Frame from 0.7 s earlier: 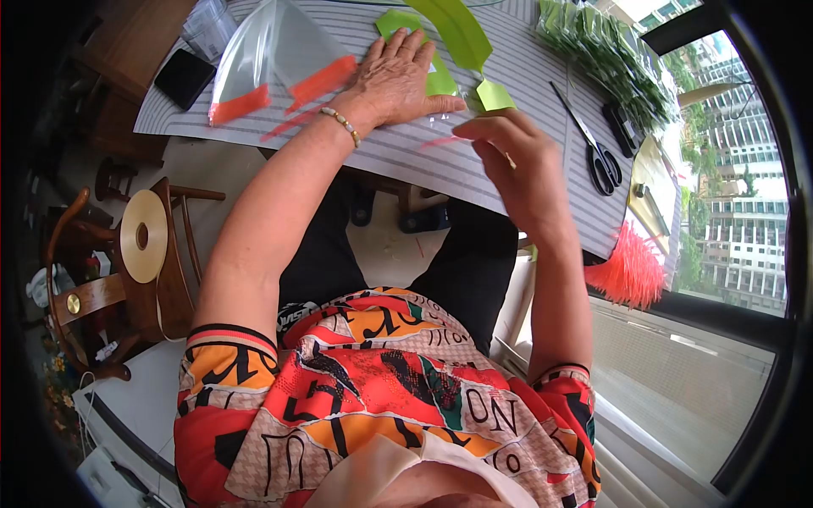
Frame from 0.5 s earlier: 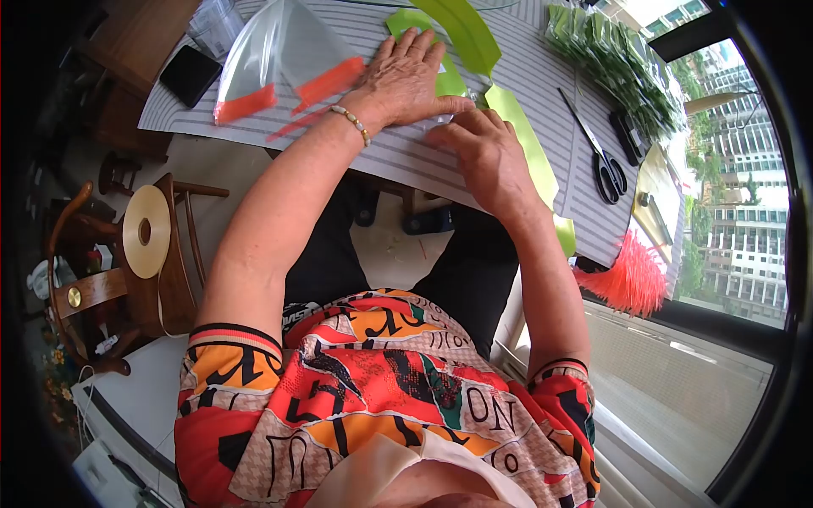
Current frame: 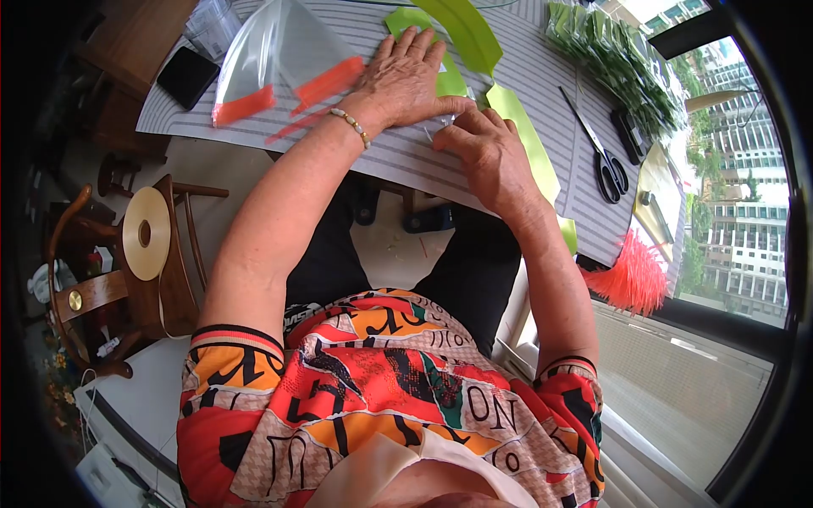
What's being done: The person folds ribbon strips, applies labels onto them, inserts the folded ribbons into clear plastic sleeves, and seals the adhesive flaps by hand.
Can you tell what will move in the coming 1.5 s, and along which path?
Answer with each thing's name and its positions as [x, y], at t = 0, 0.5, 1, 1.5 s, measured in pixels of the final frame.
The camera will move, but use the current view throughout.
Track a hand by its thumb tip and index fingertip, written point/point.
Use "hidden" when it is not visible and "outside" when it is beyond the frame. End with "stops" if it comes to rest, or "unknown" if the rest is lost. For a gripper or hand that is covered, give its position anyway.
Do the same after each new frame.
thin red adhesive backing strip: [433, 144] [435, 142] [523, 200] [638, 238]
right hand: [458, 153]/[448, 146] [446, 147]/[446, 138] [534, 202]/[536, 198] [643, 240]/[649, 235]

